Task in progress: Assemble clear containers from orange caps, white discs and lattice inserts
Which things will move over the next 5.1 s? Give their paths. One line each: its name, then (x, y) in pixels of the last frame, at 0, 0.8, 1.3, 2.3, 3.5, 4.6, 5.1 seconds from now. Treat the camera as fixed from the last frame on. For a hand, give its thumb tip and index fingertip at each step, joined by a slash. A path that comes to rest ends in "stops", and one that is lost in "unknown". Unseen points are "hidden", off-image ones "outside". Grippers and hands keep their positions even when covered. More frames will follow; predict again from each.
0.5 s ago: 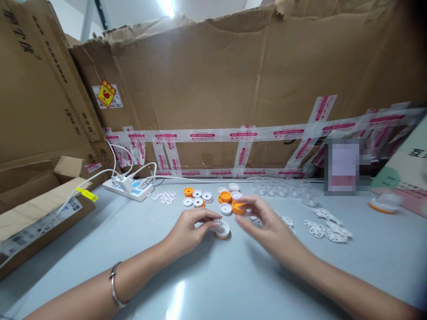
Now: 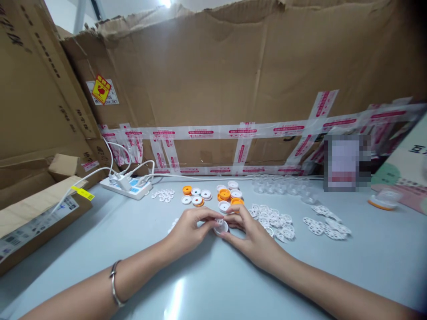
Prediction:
white lattice insert: (220, 222) (221, 224) (221, 225) (225, 208) (226, 211) (225, 227) (235, 242)
orange and white cap: (222, 228) (220, 229) (222, 228) (226, 223) (227, 231) (226, 249) (230, 257)
clear plastic cup: (310, 199) (310, 199) (310, 199) (310, 199) (310, 199) (313, 192) (244, 224)
left hand: (217, 223)/(225, 220) (218, 223)/(225, 223) (218, 223)/(225, 223) (217, 228)/(224, 216) (218, 234)/(236, 225) (213, 247)/(233, 242) (221, 264)/(244, 265)
right hand: (221, 233)/(226, 216) (221, 238)/(216, 224) (220, 236)/(216, 222) (230, 228)/(228, 212) (229, 236)/(233, 219) (305, 186)/(315, 182) (252, 223)/(248, 212)

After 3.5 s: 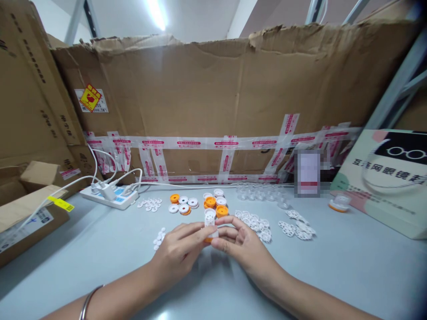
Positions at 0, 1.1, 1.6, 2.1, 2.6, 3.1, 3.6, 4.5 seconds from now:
white lattice insert: (210, 218) (209, 233) (218, 246) (220, 242) (217, 235) stops
orange and white cap: (211, 236) (210, 253) (213, 260) (214, 260) (213, 252) (212, 243) (215, 247) (212, 246)
clear plastic cup: (284, 204) (286, 199) (225, 228) (221, 241) (219, 234) stops
left hand: (203, 240)/(218, 230) (198, 253)/(216, 246) (204, 268)/(225, 267) (207, 260)/(220, 245) (206, 251)/(210, 232) (219, 254)/(214, 236) (221, 256)/(216, 242) (219, 252)/(215, 244)
right hand: (212, 240)/(217, 225) (280, 193)/(287, 190) (231, 226)/(228, 217) (224, 242)/(220, 229) (221, 236)/(219, 228) (219, 236)/(217, 228) (221, 232)/(216, 225) (216, 237)/(218, 233)

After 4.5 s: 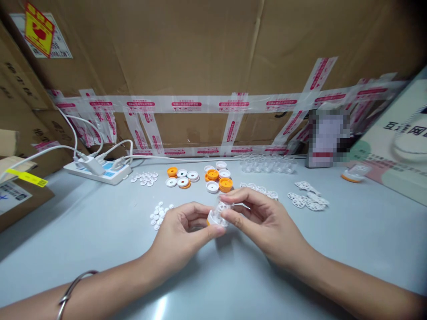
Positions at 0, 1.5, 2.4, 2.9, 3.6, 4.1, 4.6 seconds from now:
white lattice insert: (221, 209) (222, 205) (215, 197) (214, 210) (212, 206) (220, 197) (216, 198)
orange and white cap: (216, 221) (220, 224) (215, 211) (218, 219) (214, 225) (222, 219) (218, 219)
clear plastic cup: (222, 209) (222, 208) (215, 195) (213, 208) (212, 207) (220, 197) (216, 197)
left hand: (226, 228)/(220, 218) (227, 223)/(221, 217) (216, 206)/(208, 201) (213, 209)/(210, 203) (212, 200)/(211, 180) (200, 188)/(198, 175) (203, 190)/(204, 180)
right hand: (222, 212)/(224, 207) (227, 205)/(229, 202) (217, 210)/(209, 200) (208, 230)/(208, 209) (216, 223)/(220, 203) (224, 217)/(228, 194) (221, 218)/(227, 194)

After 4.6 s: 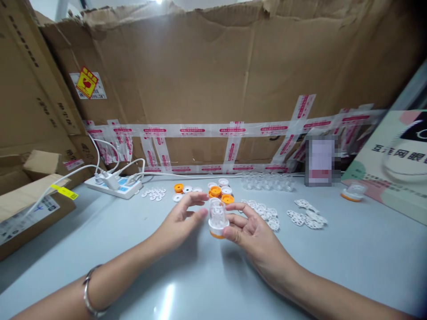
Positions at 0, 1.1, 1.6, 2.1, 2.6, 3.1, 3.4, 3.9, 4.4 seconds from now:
left hand: (206, 206)/(207, 197) (218, 223)/(222, 212) (219, 225)/(222, 220) (219, 226)/(222, 219) (219, 228)/(216, 220) (218, 229)/(221, 223) (217, 229)/(218, 221) (216, 229)/(214, 220) (216, 239)/(219, 204)
right hand: (220, 228)/(227, 210) (216, 226)/(206, 219) (220, 226)/(212, 232) (221, 229)/(213, 232) (213, 235)/(205, 225) (214, 235)/(204, 223) (214, 235)/(204, 222) (213, 237)/(205, 221) (216, 225)/(208, 224)

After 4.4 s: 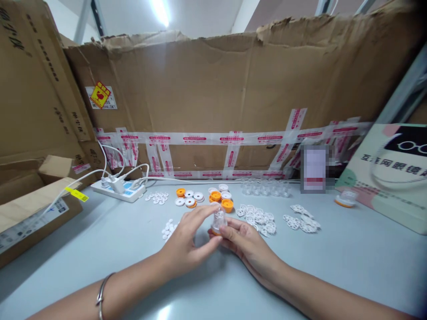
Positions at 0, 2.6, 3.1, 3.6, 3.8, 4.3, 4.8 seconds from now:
left hand: (217, 238)/(221, 206) (227, 300)/(229, 300) (208, 279)/(215, 275) (153, 195)/(150, 196) (155, 194)/(158, 198) (218, 242)/(219, 237) (189, 203)/(189, 206)
right hand: (218, 225)/(210, 224) (230, 289)/(245, 309) unknown

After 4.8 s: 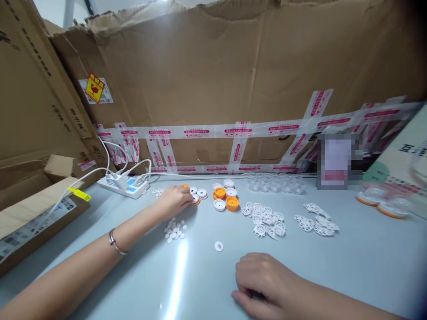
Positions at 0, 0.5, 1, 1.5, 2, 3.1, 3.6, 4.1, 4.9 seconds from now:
large white disc with center hole: (195, 198) (199, 210) (213, 232) (220, 238) (220, 240) (219, 231) stops
left hand: (190, 201)/(191, 205) (196, 214)/(195, 217) (204, 235)/(209, 236) (212, 246)/(212, 246) (212, 245)/(216, 246) (152, 213)/(153, 216) (152, 214)/(154, 217) (211, 226)/(213, 227) (214, 225)/(216, 230)
right hand: (236, 291)/(250, 309) (234, 273)/(226, 273) (232, 263)/(216, 248) (235, 259)/(217, 247) (234, 256)/(216, 249) (230, 262)/(218, 240) (230, 262)/(217, 241) (229, 254)/(214, 237) (231, 253)/(215, 237)

